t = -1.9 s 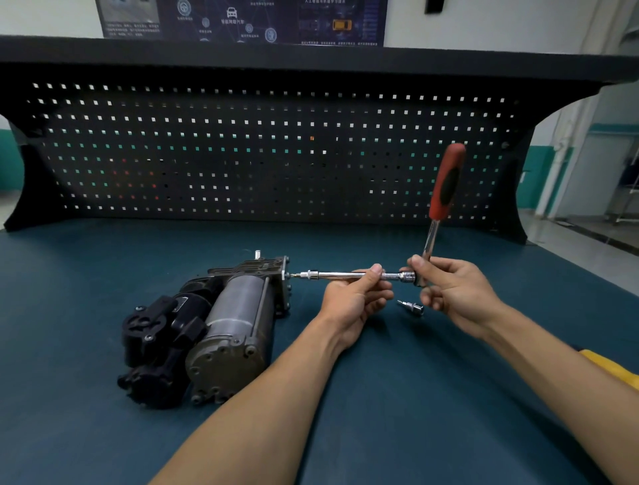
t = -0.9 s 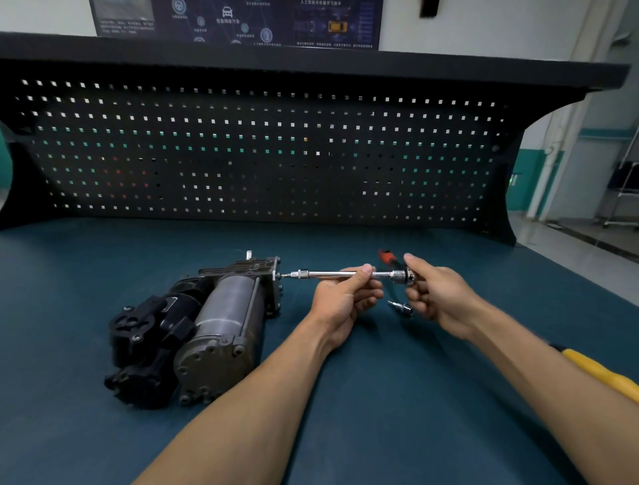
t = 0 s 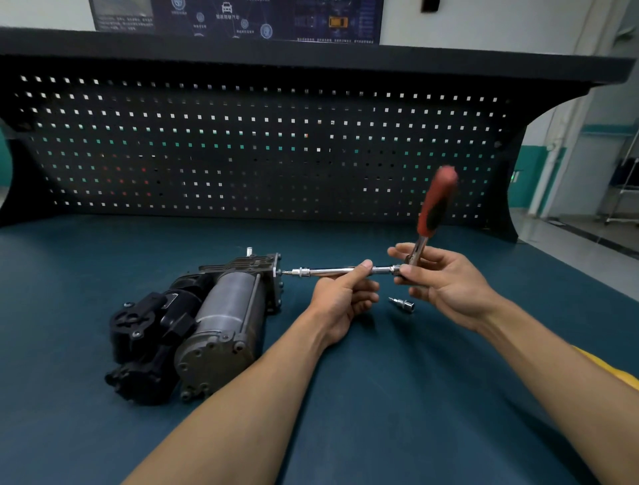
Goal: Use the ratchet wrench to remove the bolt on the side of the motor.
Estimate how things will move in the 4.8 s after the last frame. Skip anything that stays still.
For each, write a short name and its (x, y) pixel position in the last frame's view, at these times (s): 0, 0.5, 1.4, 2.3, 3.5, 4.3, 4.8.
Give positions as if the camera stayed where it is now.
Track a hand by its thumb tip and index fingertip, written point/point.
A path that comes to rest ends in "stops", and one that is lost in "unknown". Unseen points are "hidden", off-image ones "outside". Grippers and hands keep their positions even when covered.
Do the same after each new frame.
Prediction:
red-handled ratchet wrench with extension bar: (413, 260) (414, 273) (411, 255) (407, 268) (412, 282) (414, 259) (408, 264)
right hand: (399, 272)/(394, 255) (402, 295)/(389, 259) (407, 252)/(396, 256) (410, 252)/(392, 269) (405, 302)/(395, 278) (404, 260)/(395, 259) (403, 257)/(392, 264)

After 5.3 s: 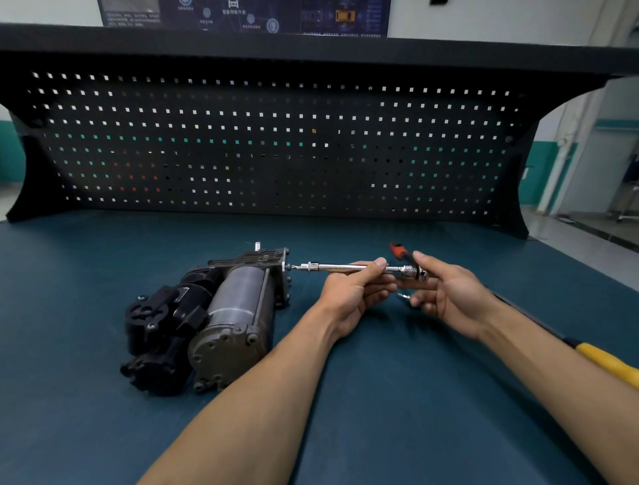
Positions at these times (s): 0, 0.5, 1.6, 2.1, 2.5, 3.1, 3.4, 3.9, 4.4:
red-handled ratchet wrench with extension bar: (415, 269) (418, 261) (423, 270) (422, 273) (427, 258) (424, 256) (423, 255) (418, 265) (423, 255)
right hand: (411, 254)/(394, 269) (411, 267)/(400, 263) (406, 292)/(399, 264) (406, 296)/(396, 263) (410, 261)/(398, 251) (413, 242)/(394, 255) (412, 247)/(397, 254) (411, 250)/(402, 262) (406, 264)/(401, 248)

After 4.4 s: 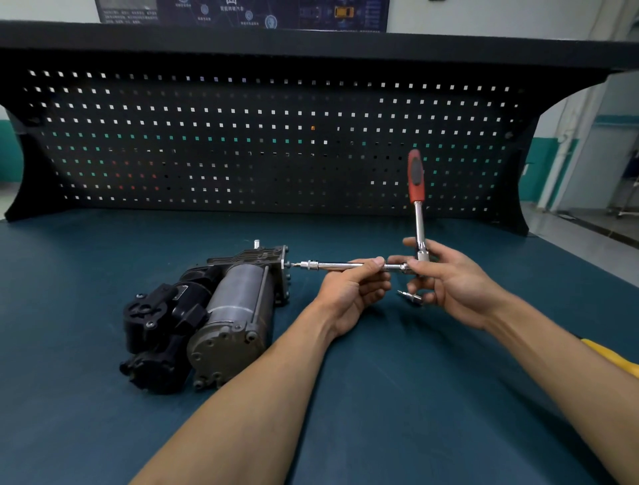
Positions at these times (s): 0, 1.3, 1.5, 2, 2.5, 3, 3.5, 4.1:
red-handled ratchet wrench with extension bar: (422, 252) (429, 274) (431, 258) (420, 256) (415, 265) (421, 253) (425, 254) (422, 270)
left hand: (384, 263)/(384, 266) (387, 258)/(384, 276) (388, 257)/(383, 277) (387, 257)/(384, 282) (388, 257)/(386, 280) stops
right hand: (405, 261)/(400, 245) (398, 266)/(389, 265) (400, 245)/(391, 257) (389, 240)/(390, 270) (391, 249)/(410, 267) (389, 248)/(409, 265) (393, 253)/(405, 271) (392, 260)/(396, 268)

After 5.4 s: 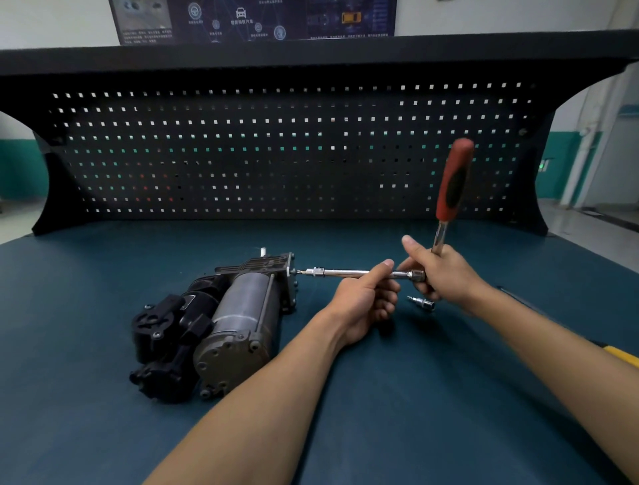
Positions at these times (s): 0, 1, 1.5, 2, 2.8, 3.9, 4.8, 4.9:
red-handled ratchet wrench with extension bar: (434, 256) (423, 265) (430, 255) (432, 259) (431, 273) (432, 255) (426, 265) (427, 263)
left hand: (394, 263)/(395, 291) (394, 264)/(397, 289) (395, 260)/(396, 289) (392, 257)/(396, 288) (394, 255)/(396, 289) (386, 263)/(370, 289) stops
right hand: (403, 234)/(397, 276) (397, 259)/(411, 273) (393, 254)/(410, 267) (397, 254)/(405, 273) (392, 271)/(393, 268) (396, 240)/(395, 272) (394, 249)/(389, 273) (393, 251)/(392, 273)

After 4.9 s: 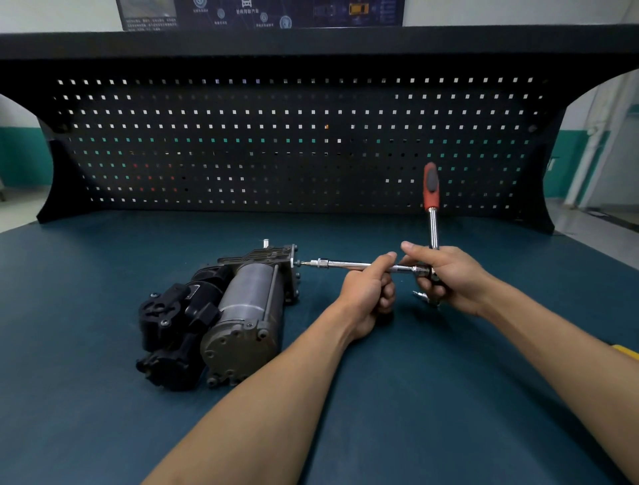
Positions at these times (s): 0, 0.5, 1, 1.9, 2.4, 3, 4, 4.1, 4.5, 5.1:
red-handled ratchet wrench with extension bar: (434, 258) (439, 261) (436, 274) (440, 254) (434, 259) (428, 267) (435, 278) (436, 281) (433, 283) (432, 292)
left hand: (394, 258)/(378, 283) (397, 257)/(391, 284) (398, 252)/(383, 283) (394, 258)/(381, 282) (393, 259)/(381, 283) (394, 259)/(382, 282) (396, 255)/(386, 277) (396, 253)/(387, 277) (353, 252)/(355, 267) (299, 263)/(314, 258)
right hand: (401, 245)/(398, 268) (396, 259)/(399, 267) (398, 270)/(394, 257) (401, 236)/(402, 274) (403, 239)/(400, 271) (402, 246)/(416, 274) (396, 278)/(394, 269) (402, 279)/(394, 266) (401, 283)/(395, 271) (397, 298)/(394, 285)

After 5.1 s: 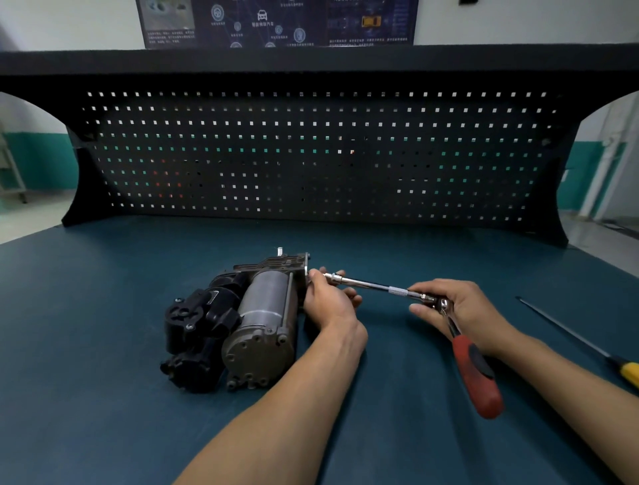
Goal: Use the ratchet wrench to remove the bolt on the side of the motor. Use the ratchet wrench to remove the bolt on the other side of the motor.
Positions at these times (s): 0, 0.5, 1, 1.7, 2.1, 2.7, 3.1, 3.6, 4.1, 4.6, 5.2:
red-handled ratchet wrench with extension bar: (444, 304) (439, 316) (463, 297) (488, 283) (491, 290) (471, 293) (452, 297) (461, 288) (454, 288) stops
left hand: (313, 272)/(328, 268) (317, 272)/(328, 265) (340, 265)/(350, 256) (406, 260)/(409, 263) (409, 270)/(406, 274) (421, 318)/(406, 317) (319, 251)/(295, 263) (336, 283)/(323, 277) (341, 275)/(344, 274) stops
right hand: (409, 309)/(407, 296) (405, 325)/(411, 312) (446, 272)/(443, 302) (477, 273)/(476, 281) (483, 278)/(476, 285) (459, 278)/(457, 290) (435, 276)/(433, 298) (444, 269)/(442, 288) (437, 269)/(436, 287) stops

